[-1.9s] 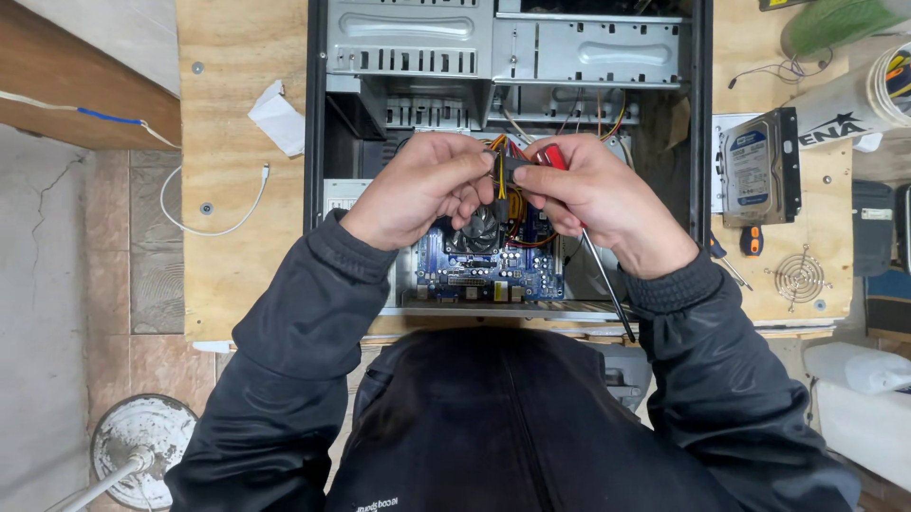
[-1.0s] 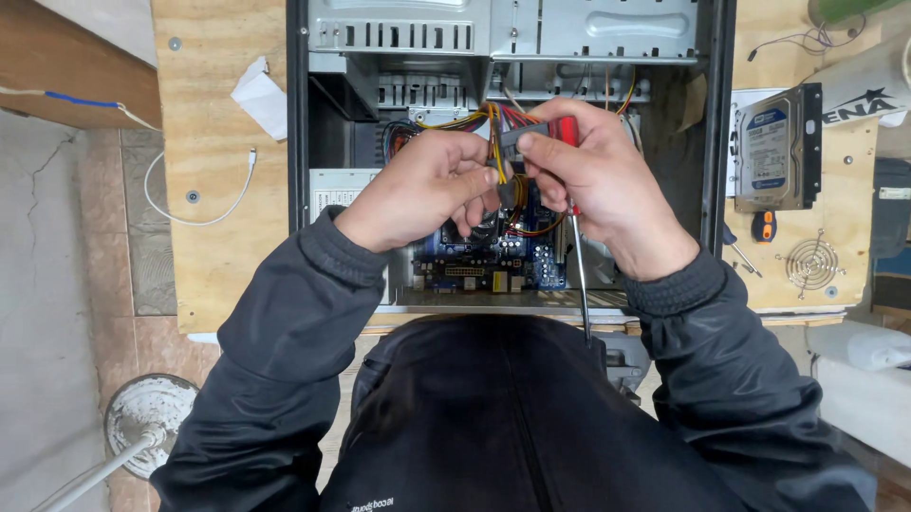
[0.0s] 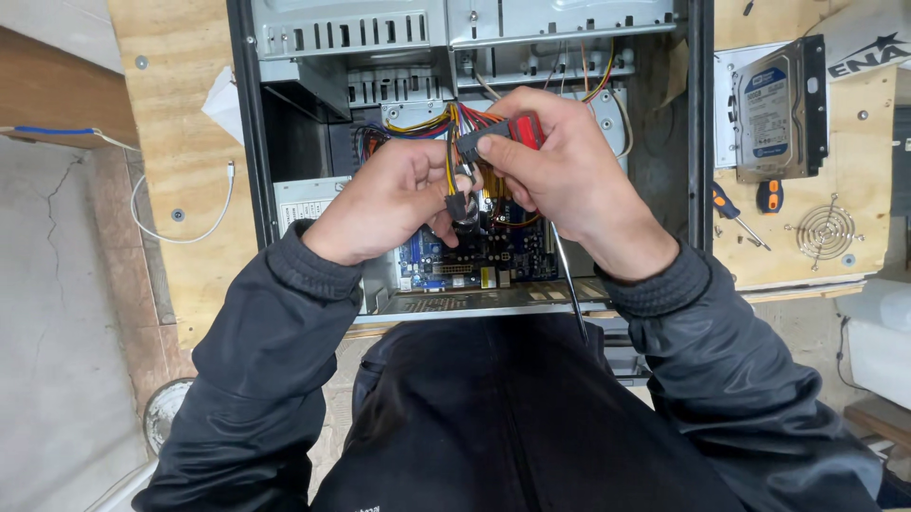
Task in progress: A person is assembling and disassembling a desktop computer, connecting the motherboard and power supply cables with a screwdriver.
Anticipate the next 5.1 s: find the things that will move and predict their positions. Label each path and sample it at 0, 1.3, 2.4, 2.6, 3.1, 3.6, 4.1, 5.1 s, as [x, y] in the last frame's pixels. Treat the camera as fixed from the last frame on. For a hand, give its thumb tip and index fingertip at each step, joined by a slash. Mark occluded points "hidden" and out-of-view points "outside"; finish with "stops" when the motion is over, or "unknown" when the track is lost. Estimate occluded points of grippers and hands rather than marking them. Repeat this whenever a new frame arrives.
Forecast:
red-handled screwdriver: [552, 228] [574, 240] [568, 223] [570, 219] [559, 225] [547, 225] stops
multicolored power cable bundle with 24-pin connector: [473, 131] [474, 138] [481, 125] [483, 124] [480, 129] [470, 132] [472, 134] [456, 173]
left hand: [480, 183]/[481, 194] [459, 193]/[460, 202] [458, 180]/[472, 172] [460, 178]/[467, 173] [458, 187]/[471, 200] [460, 174]/[479, 168] [456, 169]/[473, 168] [446, 209]/[463, 208]
right hand: [479, 139]/[481, 133] [480, 156]/[492, 155] [498, 148]/[496, 116] [501, 150]/[502, 117] [496, 150]/[498, 121] [482, 154]/[468, 134] [481, 157]/[472, 136] [476, 209]/[458, 173]

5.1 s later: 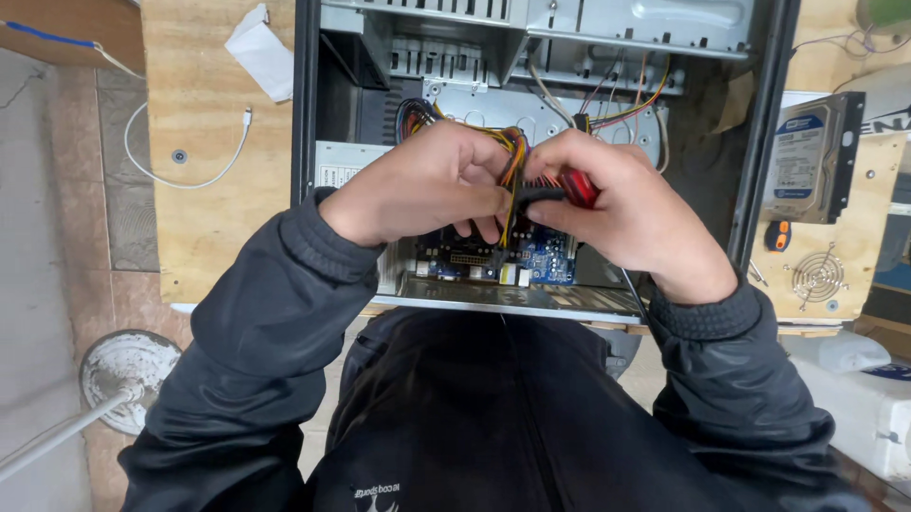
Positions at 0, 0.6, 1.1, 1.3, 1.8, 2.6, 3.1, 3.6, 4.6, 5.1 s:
red-handled screwdriver: [605, 235] [622, 291] [602, 259] [612, 281] [610, 279] [599, 281] [599, 285] stops
multicolored power cable bundle with 24-pin connector: [522, 168] [508, 203] [518, 183] [513, 183] [515, 180] [506, 189] [502, 190] [505, 184] [501, 188] [498, 190]
left hand: [511, 204]/[521, 205] [492, 252]/[487, 258] [494, 200]/[508, 214] [514, 251]/[482, 220] [466, 234]/[447, 246] [501, 221]/[467, 227] [493, 207]/[457, 220] [489, 266]/[511, 219] [509, 216]/[493, 174] [481, 192]/[488, 166]
right hand: [531, 207]/[522, 168] [524, 246]/[509, 192] [517, 226]/[553, 237] [516, 228]/[547, 236] [515, 211]/[557, 226] [504, 225]/[545, 237] [504, 227]/[529, 241] [512, 207]/[534, 225] [503, 224]/[524, 240] [506, 219]/[515, 234]

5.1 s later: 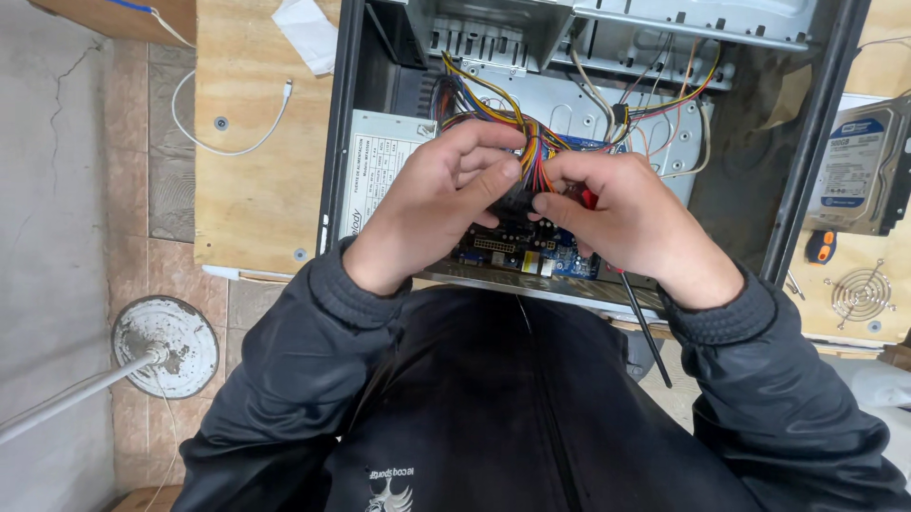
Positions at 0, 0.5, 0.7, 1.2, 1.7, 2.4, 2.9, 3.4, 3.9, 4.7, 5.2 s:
multicolored power cable bundle with 24-pin connector: [532, 168] [520, 179] [519, 179] [515, 182] [534, 176] [540, 165] [543, 153] [546, 159] [542, 164] [536, 164] [533, 159]
yellow and black 4-pin power cable: [498, 97] [493, 102] [489, 99] [478, 97] [493, 104] [475, 97] [515, 93] [517, 94] [509, 90] stops
left hand: [516, 166]/[525, 143] [521, 145]/[535, 176] [513, 140]/[529, 160] [498, 138]/[495, 159] [522, 172]/[512, 176] [507, 166]/[496, 169] [535, 182]/[537, 172] [547, 231]/[537, 179] [542, 206]/[528, 183] [535, 216]/[526, 187] [531, 203]/[518, 178]
right hand: [537, 200]/[546, 216] [546, 210]/[564, 226] [549, 208]/[540, 232] [538, 222]/[530, 220] [539, 198]/[543, 195] [542, 197]/[551, 193] [557, 187]/[556, 186] [555, 187]/[557, 189] [554, 190]/[555, 196] [548, 191]/[550, 195] [544, 187]/[548, 193]

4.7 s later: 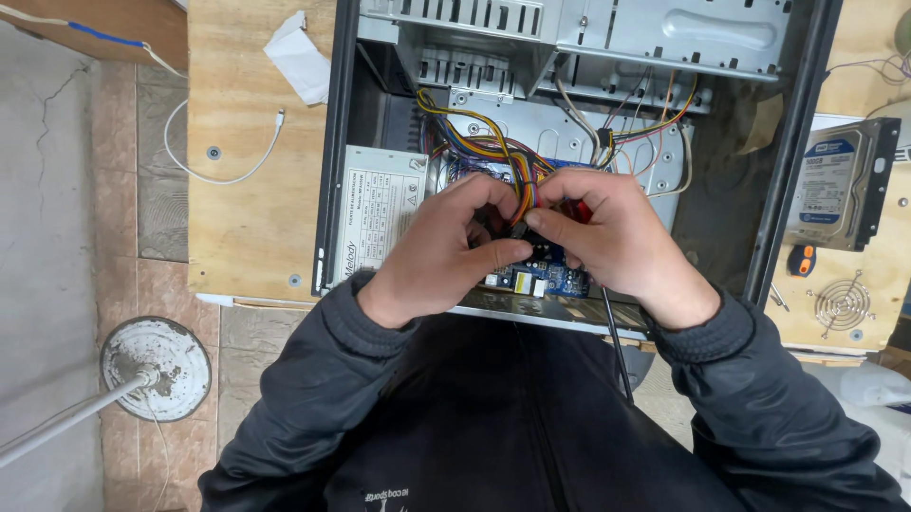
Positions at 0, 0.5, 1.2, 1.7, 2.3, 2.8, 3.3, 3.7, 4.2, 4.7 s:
multicolored power cable bundle with 24-pin connector: [524, 192] [521, 187] [519, 186] [521, 192] [520, 186] [523, 186] [522, 182] [527, 184] [543, 190] [538, 208]
yellow and black 4-pin power cable: [494, 127] [495, 122] [490, 123] [487, 131] [483, 126] [478, 124] [477, 121] [484, 122] [499, 135] [474, 149]
left hand: [525, 244]/[515, 216] [520, 230]/[507, 207] [517, 217]/[500, 205] [520, 243]/[510, 214] [526, 227]/[507, 211] [529, 224]/[519, 191] [519, 227]/[512, 192] [526, 229]/[521, 196] [524, 236]/[536, 208] [505, 222]/[531, 215]
right hand: [537, 217]/[538, 220] [532, 214]/[536, 219] [537, 214]/[535, 219] [534, 222]/[539, 226] [530, 214]/[534, 217] [532, 208]/[533, 209] [536, 208]/[534, 191] [533, 200]/[534, 195] [553, 208]/[551, 214] [543, 218]/[544, 228]

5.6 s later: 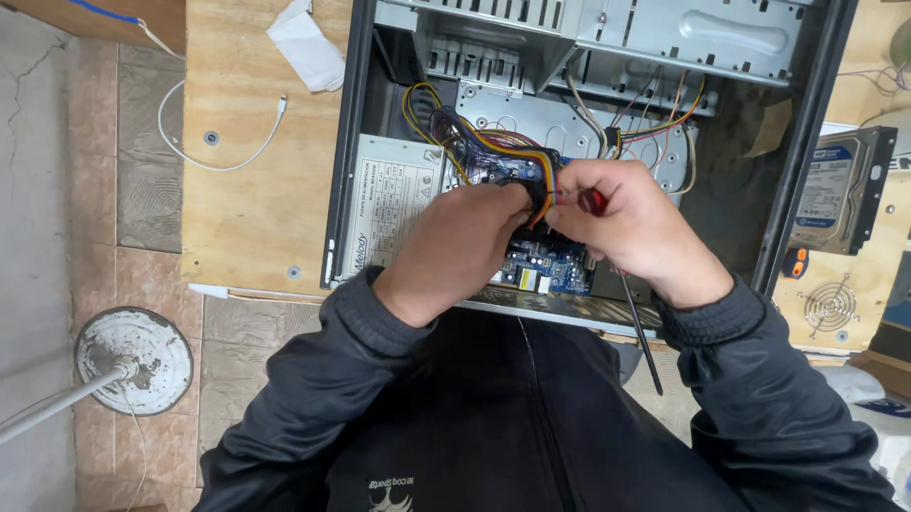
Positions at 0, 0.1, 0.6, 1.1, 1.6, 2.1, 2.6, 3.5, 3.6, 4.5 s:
red-handled screwdriver: [623, 282] [630, 280] [619, 281] [612, 280] [612, 280] [614, 280] [608, 278] [605, 283] [611, 284] [634, 280]
yellow and black 4-pin power cable: [448, 149] [448, 151] [478, 142] [500, 147] [476, 142] [472, 137] [464, 133] [460, 130] [463, 132] [449, 125]
left hand: [515, 205]/[528, 217] [521, 210]/[536, 223] [543, 225]/[544, 199] [534, 213]/[527, 194] [532, 204]/[520, 198] [538, 217]/[530, 201] [541, 212]/[532, 183] [531, 214]/[512, 196] [523, 194]/[520, 193] [460, 216]/[455, 201]
right hand: [551, 214]/[552, 217] [558, 205]/[559, 215] [552, 205]/[549, 208] [540, 213]/[548, 202] [543, 210]/[547, 203] [550, 213]/[551, 205] [548, 208]/[547, 196] [537, 207]/[540, 202] [544, 205]/[545, 202] [544, 226]/[560, 231]

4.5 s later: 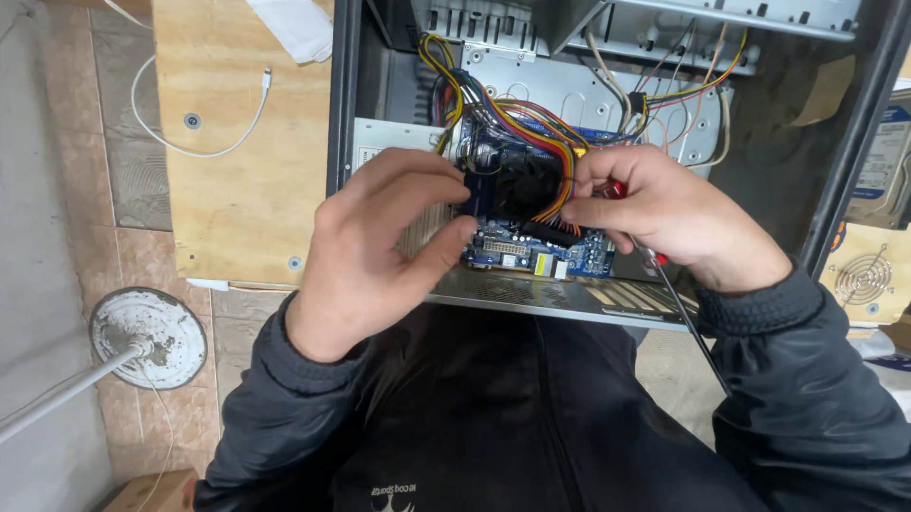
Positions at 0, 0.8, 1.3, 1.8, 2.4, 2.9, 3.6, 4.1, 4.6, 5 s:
red-handled screwdriver: [662, 273] [680, 272] [793, 338] [849, 371] [751, 304] hidden hidden hidden hidden hidden
multicolored power cable bundle with 24-pin connector: [561, 192] [543, 192] [495, 171] [483, 129] [493, 139] [521, 167] [568, 195] [551, 198] [508, 161] [512, 172]
yellow and black 4-pin power cable: [455, 111] [469, 101] [485, 92] [454, 195] [506, 103] [509, 101] [526, 118] [442, 84] [413, 92] [414, 98]
left hand: [472, 218]/[466, 199] [522, 225]/[512, 206] [459, 190]/[471, 174] [444, 172]/[459, 144] [473, 196]/[472, 142] [498, 211]/[510, 164] [538, 241]/[536, 219] [450, 178]/[446, 160] [402, 165]/[410, 160] [402, 163]/[409, 164]
right hand: [562, 213]/[579, 218] [617, 157]/[597, 175] unknown

